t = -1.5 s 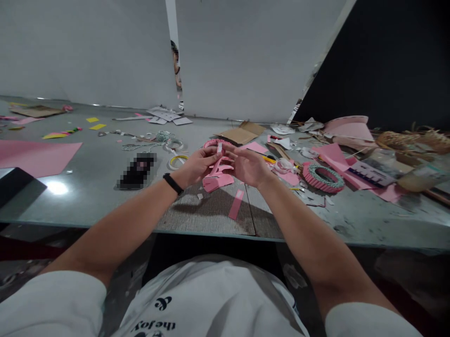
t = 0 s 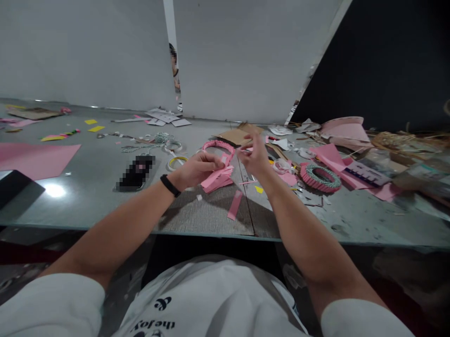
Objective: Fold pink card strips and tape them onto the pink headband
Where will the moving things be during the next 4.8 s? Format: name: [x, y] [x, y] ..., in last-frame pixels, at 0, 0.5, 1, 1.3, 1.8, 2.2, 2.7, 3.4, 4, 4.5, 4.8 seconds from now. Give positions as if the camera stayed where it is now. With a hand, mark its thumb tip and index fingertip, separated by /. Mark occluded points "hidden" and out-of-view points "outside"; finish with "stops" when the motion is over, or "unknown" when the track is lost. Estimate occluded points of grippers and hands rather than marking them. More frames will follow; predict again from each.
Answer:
white tape roll with yellow core: [178, 163] [178, 163] [178, 163] [183, 161] [191, 158] [219, 148] [223, 147] [223, 147] [223, 152] [220, 146] [218, 146]
pink card strip: [220, 165] [225, 170] [227, 172] [244, 179] [244, 187] [244, 187] [244, 187] [244, 187] hidden hidden hidden
left hand: [225, 165]/[220, 168] [225, 167]/[220, 172] [216, 164]/[218, 169] [190, 165]/[188, 168] [192, 159]/[184, 160] [224, 155]/[215, 154] [223, 167]/[227, 150] [223, 167]/[221, 166] [225, 175]/[225, 169] [217, 164]/[222, 166] [214, 162]/[220, 164]
right hand: [234, 149]/[237, 133] [218, 159]/[224, 164] [230, 159]/[226, 165] [242, 167]/[239, 165] [233, 161]/[232, 166] [214, 163]/[218, 140] [220, 157]/[219, 141] [218, 157]/[225, 145] [218, 163]/[220, 148] [216, 162]/[223, 158] [215, 162]/[224, 145]

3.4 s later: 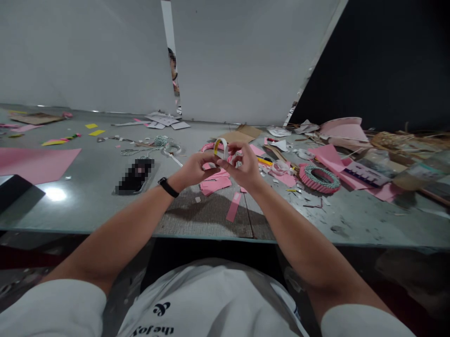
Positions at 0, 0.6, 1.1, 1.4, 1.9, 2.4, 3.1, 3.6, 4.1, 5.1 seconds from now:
white tape roll with yellow core: [221, 150] [220, 155] [218, 149] [215, 149] [209, 144] [218, 147] [219, 153] [216, 152] [215, 160] [210, 161]
left hand: [222, 170]/[220, 168] [224, 177]/[224, 171] [216, 166]/[221, 168] [213, 164]/[219, 166] [208, 156]/[214, 160] [208, 157]/[210, 156] [216, 158]/[219, 167] [220, 158]/[219, 167] [210, 159]/[211, 165] [214, 149]/[213, 153]
right hand: [216, 159]/[224, 147] [217, 165]/[219, 151] [214, 164]/[222, 160] [214, 165]/[223, 147] [216, 163]/[222, 154] [226, 159]/[225, 160] [233, 155]/[233, 160] [222, 158]/[223, 151] [221, 158]/[219, 159] [210, 169]/[220, 163]

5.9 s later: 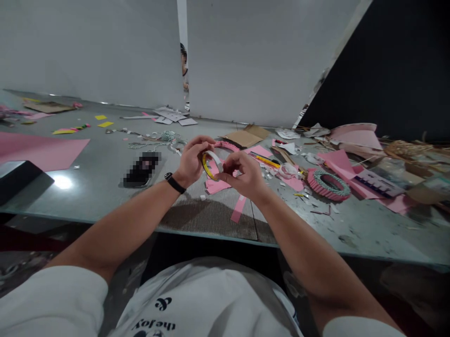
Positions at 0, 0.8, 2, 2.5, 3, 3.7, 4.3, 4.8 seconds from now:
white tape roll with yellow core: [212, 165] [209, 177] [213, 158] [222, 152] [230, 167] [225, 157] [225, 151] [224, 150]
left hand: [210, 140]/[212, 145] [196, 122]/[217, 140] [214, 128]/[208, 154] [220, 136]/[221, 158] [237, 159]/[234, 160] [228, 158]/[224, 163] [234, 165]/[226, 164] [231, 164]/[226, 163]
right hand: [212, 177]/[226, 168] [205, 204]/[206, 160] [238, 153]/[240, 167] [219, 168]/[225, 167] [236, 145]/[235, 164] [225, 161]/[227, 154] [231, 154]/[235, 155] [228, 155]/[236, 160]

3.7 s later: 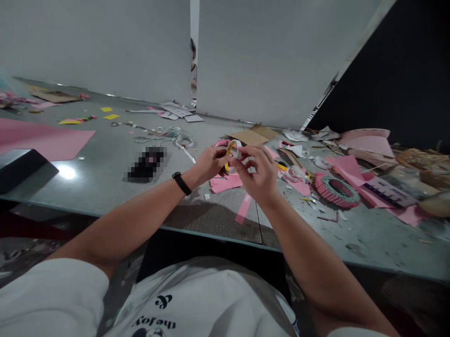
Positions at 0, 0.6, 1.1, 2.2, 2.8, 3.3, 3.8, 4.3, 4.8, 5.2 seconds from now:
white tape roll with yellow core: [233, 155] [233, 150] [234, 149] [228, 153] [229, 156] [230, 155] [229, 157] [231, 157] [214, 155] [202, 154]
left hand: [235, 157]/[231, 162] [241, 165]/[233, 163] [237, 164]/[232, 162] [228, 161]/[229, 165] [228, 165]/[230, 171] [228, 163]/[232, 164] [229, 164]/[229, 167] [227, 165]/[223, 168] [200, 150]/[200, 153] [202, 151]/[201, 152]
right hand: [233, 159]/[235, 153] [239, 153]/[242, 154] [235, 154]/[243, 159] [236, 161]/[236, 157] [234, 162]/[236, 161] [234, 161]/[238, 159] [235, 165]/[233, 167] [238, 163]/[234, 164] [233, 178]/[232, 167] [235, 179]/[230, 166]

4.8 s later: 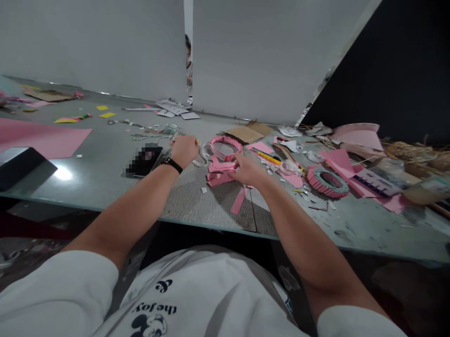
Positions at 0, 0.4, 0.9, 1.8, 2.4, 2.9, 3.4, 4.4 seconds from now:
white tape roll with yellow core: [210, 151] [198, 150] [185, 149] stops
pink card strip: [226, 167] [226, 166] [228, 163] [225, 154] [224, 160] [225, 159] stops
left hand: [197, 147]/[197, 150] [199, 147]/[198, 149] [224, 164]/[224, 167] [223, 153]/[221, 156] [226, 152]/[227, 152] [228, 150]/[230, 151] [228, 148]/[230, 150] unknown
right hand: [229, 173]/[228, 163] [232, 174]/[226, 161] [233, 158]/[236, 142] [240, 150]/[226, 145] [239, 149]/[227, 147] [238, 148]/[226, 146] [238, 149]/[227, 145] [230, 150]/[231, 147]

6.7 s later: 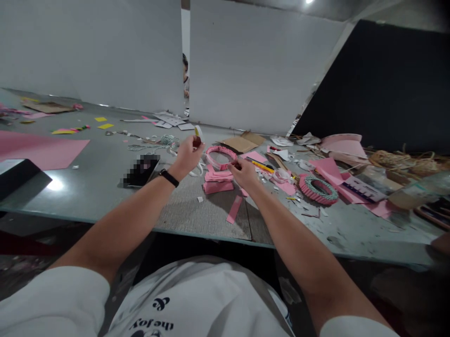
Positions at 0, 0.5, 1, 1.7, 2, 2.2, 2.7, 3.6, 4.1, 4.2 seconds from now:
white tape roll with yellow core: [198, 136] [225, 154] [226, 156] [230, 167] [229, 167] [225, 167] [226, 160] [215, 157] [216, 159] [218, 160]
left hand: [202, 145]/[202, 144] [228, 166]/[228, 156] [230, 168]/[230, 157] [229, 182]/[239, 163] [228, 174]/[236, 165] [226, 170]/[235, 161] [230, 164]/[232, 159] [223, 153]/[220, 154] stops
right hand: [227, 165]/[228, 167] [225, 163]/[225, 145] [226, 159]/[226, 152] [233, 153]/[231, 155] unknown

